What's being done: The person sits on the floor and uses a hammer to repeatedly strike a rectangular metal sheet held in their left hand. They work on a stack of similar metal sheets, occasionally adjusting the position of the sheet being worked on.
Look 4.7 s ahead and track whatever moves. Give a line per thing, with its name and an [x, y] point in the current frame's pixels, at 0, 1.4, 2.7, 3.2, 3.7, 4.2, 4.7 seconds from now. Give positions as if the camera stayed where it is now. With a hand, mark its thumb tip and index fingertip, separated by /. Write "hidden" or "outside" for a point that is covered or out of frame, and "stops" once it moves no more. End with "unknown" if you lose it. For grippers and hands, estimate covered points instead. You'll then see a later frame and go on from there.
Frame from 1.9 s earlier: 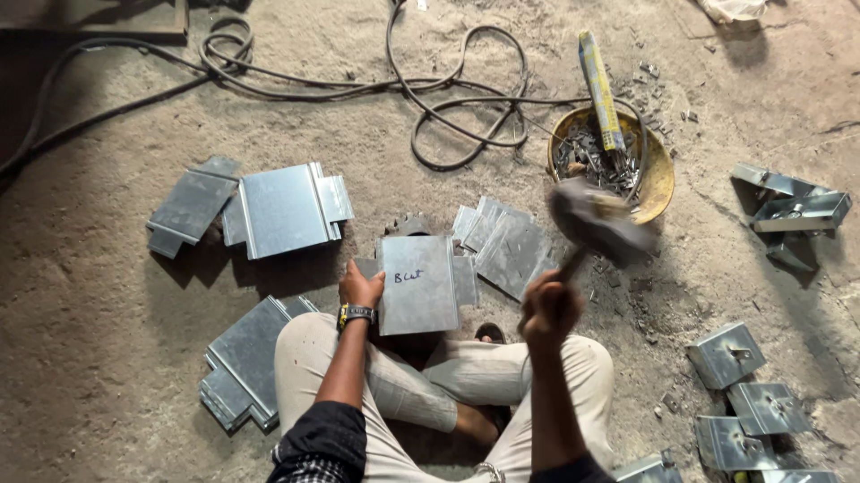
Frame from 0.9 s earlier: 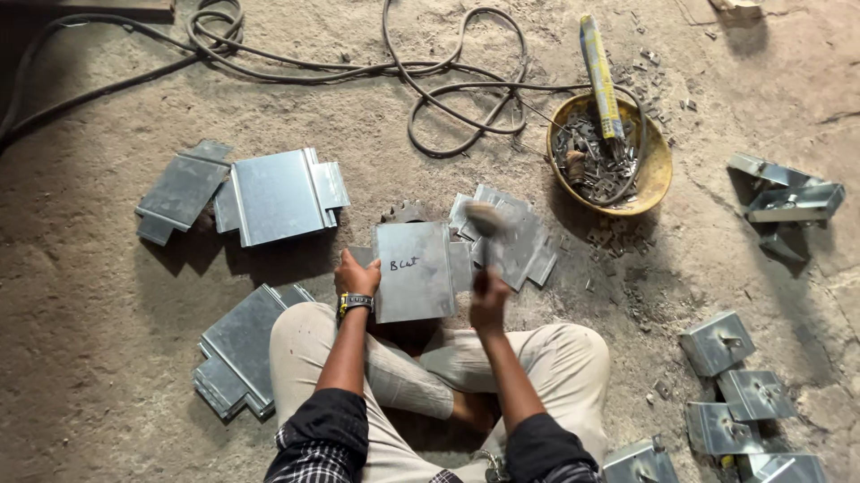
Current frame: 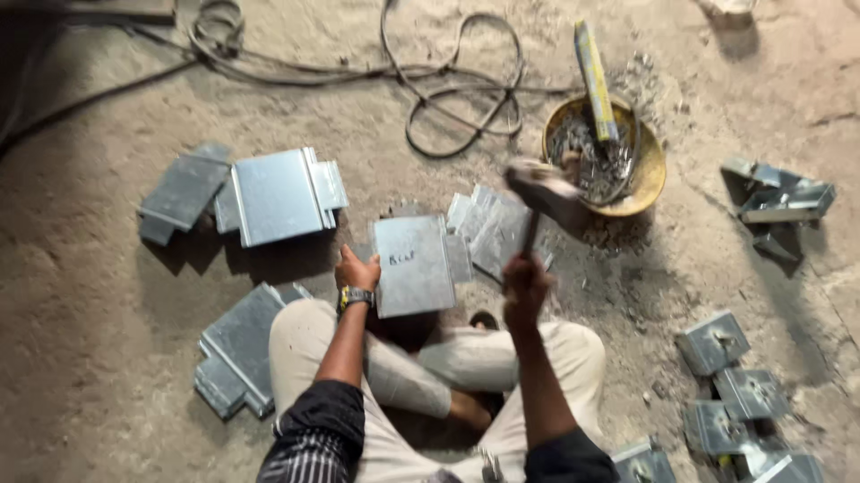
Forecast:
hammer with wooden handle: [537, 208] [612, 228] [581, 227] [487, 231] [461, 239] [602, 275] [685, 282]
right hand: [516, 264]/[510, 273] [556, 287]/[536, 279] [539, 290]/[523, 296] [491, 281]/[484, 300] [476, 276]/[466, 284] [529, 294]/[522, 279] [579, 314]/[559, 296]

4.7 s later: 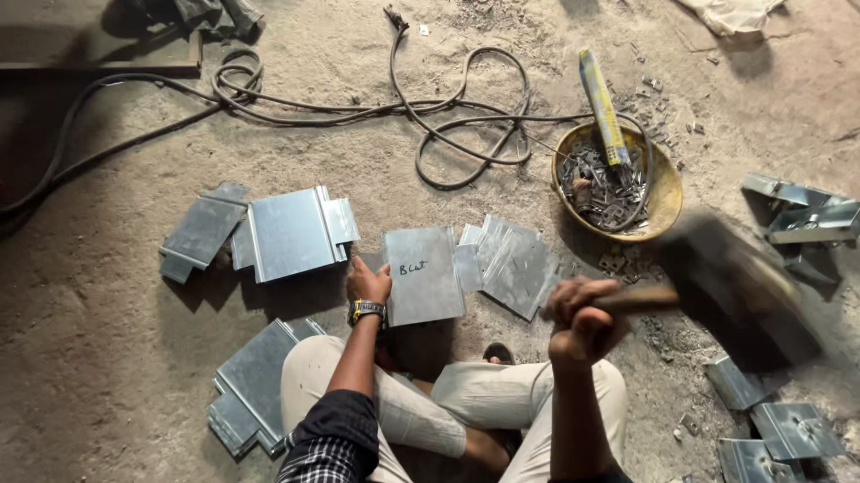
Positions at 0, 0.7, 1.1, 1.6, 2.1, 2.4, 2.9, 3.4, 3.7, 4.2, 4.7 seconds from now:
hammer with wooden handle: [699, 295] [679, 305] [520, 240] [464, 268] [555, 273] [516, 235] [480, 263] [502, 266] [587, 233] [498, 248] [472, 268]
tabbed metal sheet marked 'B Cut': [423, 275] [423, 262] [421, 259] [416, 254] [420, 249] [420, 246] [419, 245] [416, 241] [416, 240] [411, 234] [409, 235]
left hand: [386, 269]/[357, 262] [386, 255]/[361, 251] [384, 251]/[360, 249] [379, 247]/[354, 244] [382, 241]/[356, 237] [381, 240]/[358, 239] [379, 238]/[356, 238] [376, 234]/[354, 233] stops
right hand: [592, 330]/[571, 312] [575, 333]/[556, 315] [517, 294]/[507, 309] [474, 307]/[475, 320] [515, 301]/[506, 299] [526, 299]/[511, 311] [484, 310]/[479, 317] [489, 301]/[486, 302] [548, 299]/[537, 307] [496, 306]/[491, 317] [479, 317]/[475, 323]

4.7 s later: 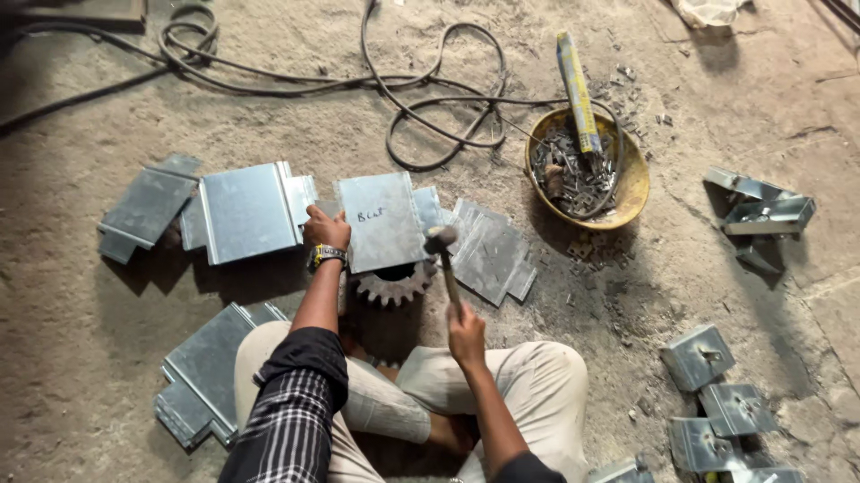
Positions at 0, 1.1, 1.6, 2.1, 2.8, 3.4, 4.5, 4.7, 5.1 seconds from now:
hammer with wooden handle: [445, 258] [438, 260] [443, 264] [464, 259] [468, 265] [456, 260] [465, 259] [444, 264] [466, 257]
tabbed metal sheet marked 'B Cut': [382, 221] [380, 222] [380, 223] [389, 234] [393, 239] [392, 242] [394, 252] stops
left hand: [343, 216]/[320, 216] [340, 216]/[316, 214] [342, 216]/[317, 214] [347, 222]/[321, 217] [352, 229]/[327, 226] [352, 229]/[326, 226] [355, 240]/[327, 234] [353, 239]/[325, 234] [354, 243]/[318, 223]
right hand: [451, 307]/[446, 313] [453, 307]/[448, 313] [451, 311]/[451, 322] [463, 313]/[456, 330] [464, 308]/[457, 313] [460, 307]/[453, 324] [473, 312]/[459, 320] [456, 303]/[448, 312] [462, 303]/[456, 310]

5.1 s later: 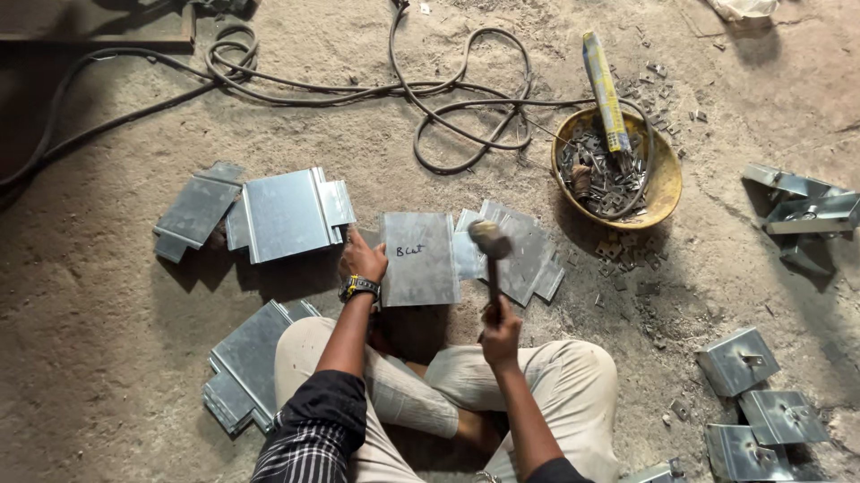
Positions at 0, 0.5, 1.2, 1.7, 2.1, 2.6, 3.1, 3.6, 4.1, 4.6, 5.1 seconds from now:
hammer with wooden handle: [490, 258] [475, 258] [478, 248] [505, 233] [492, 237] [484, 237] [485, 228] [493, 213] [491, 235] [539, 242] [525, 239]
tabbed metal sheet marked 'B Cut': [419, 259] [419, 260] [420, 266] [421, 266] [422, 273] [422, 278] [420, 275] [423, 280] [408, 277] [396, 266] [395, 266]
left hand: [382, 246]/[347, 227] [382, 247]/[358, 240] [382, 255]/[357, 248] [383, 258]/[359, 254] [383, 263]/[358, 257] [383, 267]/[354, 255] [383, 268]/[358, 264] [383, 274]/[357, 269] [366, 269]/[343, 266] [355, 256]/[336, 252] [353, 255]/[337, 251]
right hand: [487, 303]/[481, 310] [481, 299]/[475, 311] [495, 301]/[485, 313] [503, 299]/[495, 307] [498, 295]/[488, 311] [490, 296]/[483, 300] [492, 292]/[485, 289] [489, 279]/[487, 274] [496, 289]/[491, 290] [507, 296]/[507, 287] [506, 298]/[501, 292]

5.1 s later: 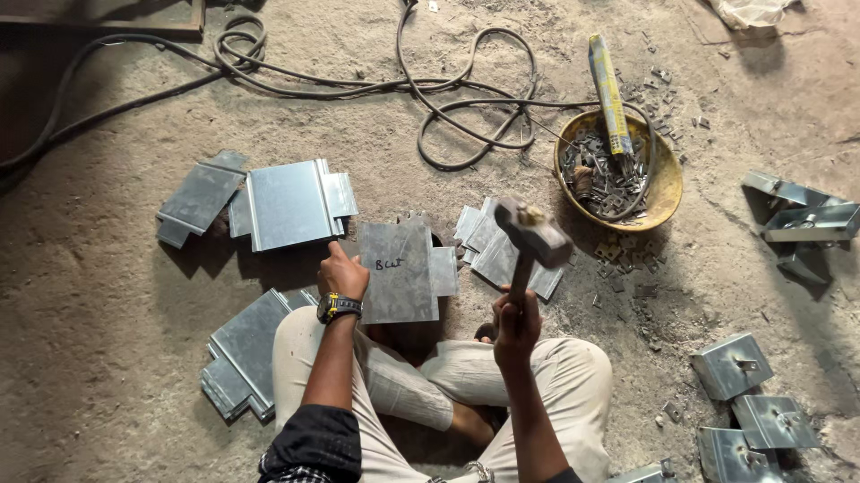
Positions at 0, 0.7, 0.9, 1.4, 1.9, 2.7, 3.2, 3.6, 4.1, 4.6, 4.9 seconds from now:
hammer with wooden handle: [528, 248] [461, 259] [499, 237] [495, 244] [486, 249] [480, 253] [480, 247] [475, 254] [478, 254] [480, 259] [467, 259]
tabbed metal sheet marked 'B Cut': [398, 271] [396, 267] [395, 265] [396, 265] [393, 264] [393, 256] [390, 250] [390, 249] [389, 245] stops
left hand: [357, 258]/[341, 254] [355, 256]/[337, 250] [354, 253]/[335, 249] [355, 252]/[337, 246] [352, 248]/[333, 243] [350, 239]/[331, 236] [348, 235]/[330, 233] [348, 234]/[329, 231] [347, 231]/[329, 230] stops
right hand: [508, 307]/[502, 301] [476, 301]/[471, 301] [503, 306]/[496, 293] [496, 312]/[490, 304] [491, 308]/[484, 302] [483, 308]/[476, 310] [487, 312]/[483, 305] [482, 308]/[476, 307] [485, 316]/[479, 316] [484, 315]/[478, 308] [476, 317]/[475, 305]

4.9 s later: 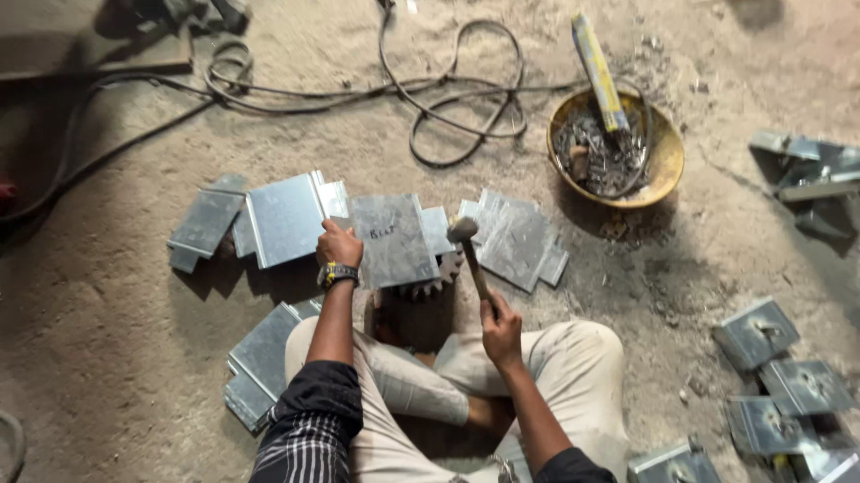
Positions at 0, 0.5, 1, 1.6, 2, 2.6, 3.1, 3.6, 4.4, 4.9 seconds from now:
hammer with wooden handle: [469, 250] [475, 254] [482, 243] [467, 252] [465, 257] [480, 246] [476, 243] [466, 253] [503, 261] [542, 254]
tabbed metal sheet marked 'B Cut': [392, 240] [392, 243] [400, 248] [402, 256] [401, 264] [402, 273] [395, 270] [397, 272] [406, 269] [431, 253]
left hand: [350, 231]/[330, 231] [353, 235]/[334, 235] [357, 241]/[337, 240] [360, 247]/[340, 243] [359, 255]/[339, 252] [356, 263]/[341, 262] [347, 257]/[336, 257] [350, 260]/[339, 261] [364, 262]/[359, 259] [400, 286]/[411, 272]
right hand: [484, 306]/[483, 294] [488, 311]/[486, 300] [492, 303]/[488, 288] [482, 293]/[482, 283] [482, 301]/[480, 290] [492, 295]/[490, 284] [487, 294]/[484, 281] [482, 297]/[480, 285] [512, 305]/[510, 302] [535, 298]/[529, 299]

